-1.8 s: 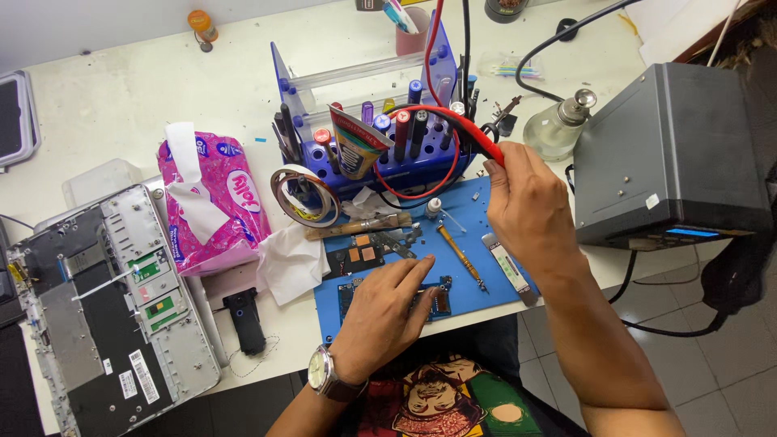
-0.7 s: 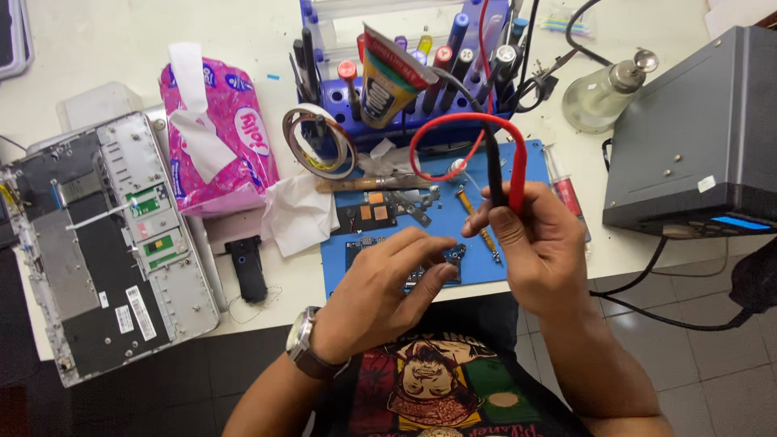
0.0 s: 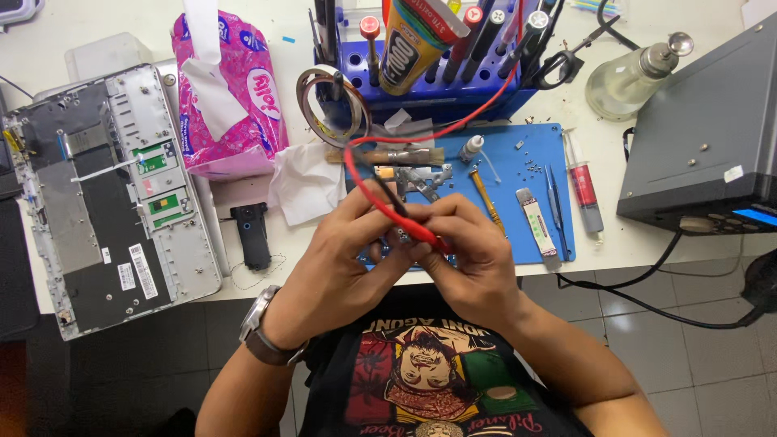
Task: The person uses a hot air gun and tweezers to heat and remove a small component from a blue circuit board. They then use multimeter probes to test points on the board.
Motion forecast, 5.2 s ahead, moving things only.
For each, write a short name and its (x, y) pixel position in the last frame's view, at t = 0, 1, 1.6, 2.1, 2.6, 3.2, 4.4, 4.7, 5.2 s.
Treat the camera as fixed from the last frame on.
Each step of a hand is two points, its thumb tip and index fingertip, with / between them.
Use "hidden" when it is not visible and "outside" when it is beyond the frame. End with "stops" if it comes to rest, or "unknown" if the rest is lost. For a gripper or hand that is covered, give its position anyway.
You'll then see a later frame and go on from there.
red multimeter probe: (427, 237) (468, 192) (464, 176) (412, 198) (415, 192) stops
black multimeter probe: (398, 211) (352, 226) (304, 219) (343, 248) (347, 264) (353, 266) stops
left hand: (420, 247)/(430, 231) (355, 232)/(357, 226) (315, 216)/(321, 215) (347, 239)/(357, 241) (355, 251)/(362, 251) (365, 252)/(370, 252) stops
right hand: (412, 248)/(413, 233) (445, 192)/(450, 199) (440, 188)/(440, 193) (395, 195)/(396, 200) stops

